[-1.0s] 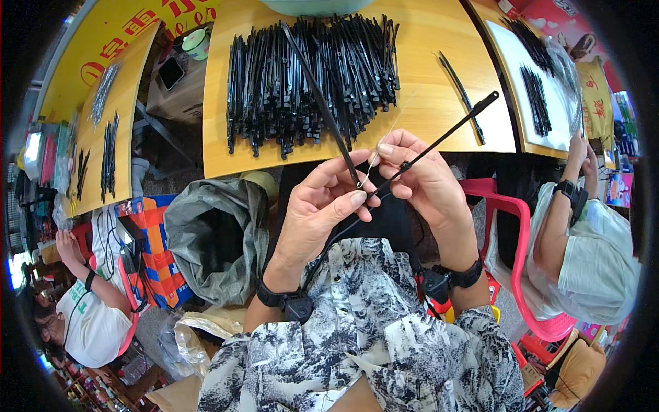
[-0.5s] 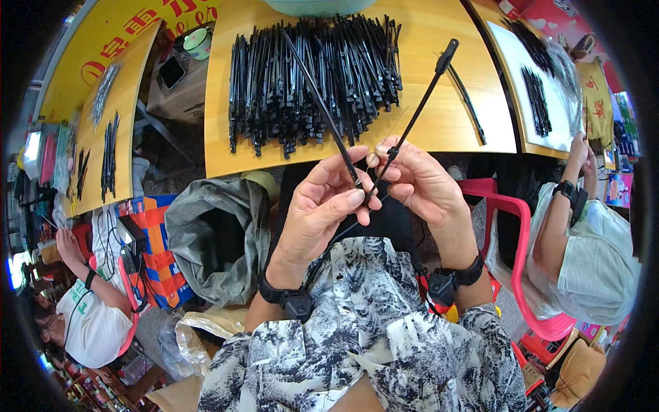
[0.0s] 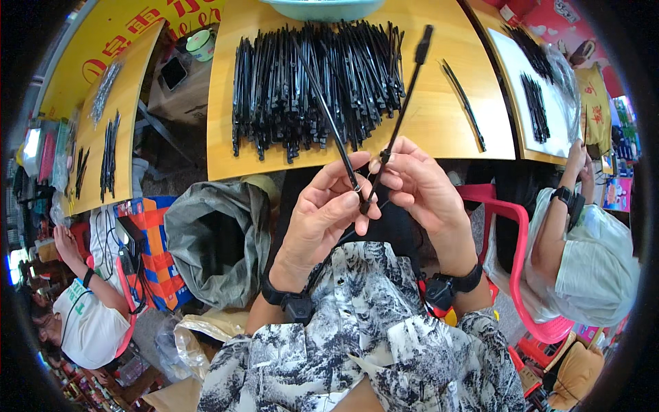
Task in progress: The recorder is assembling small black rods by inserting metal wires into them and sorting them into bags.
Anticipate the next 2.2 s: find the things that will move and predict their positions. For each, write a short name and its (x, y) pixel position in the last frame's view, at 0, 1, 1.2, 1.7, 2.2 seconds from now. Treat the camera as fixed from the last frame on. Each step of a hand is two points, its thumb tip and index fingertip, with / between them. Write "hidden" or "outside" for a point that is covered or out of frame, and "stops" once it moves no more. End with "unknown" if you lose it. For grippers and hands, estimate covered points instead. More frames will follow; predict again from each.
hinged black rod: (345, 160) (343, 154) (346, 155) (375, 152) (383, 147)
thin metal wire: (369, 173) (408, 129) (413, 129) (418, 135) (420, 133)
left hand: (352, 197)/(360, 156) (351, 188)/(353, 176) (351, 188)/(352, 180) (377, 179)/(375, 174) (383, 171)/(387, 166)
right hand: (392, 153)/(393, 156) (409, 149)/(395, 145) (425, 137)/(406, 133) (423, 138)/(408, 137) (407, 157)/(408, 156)

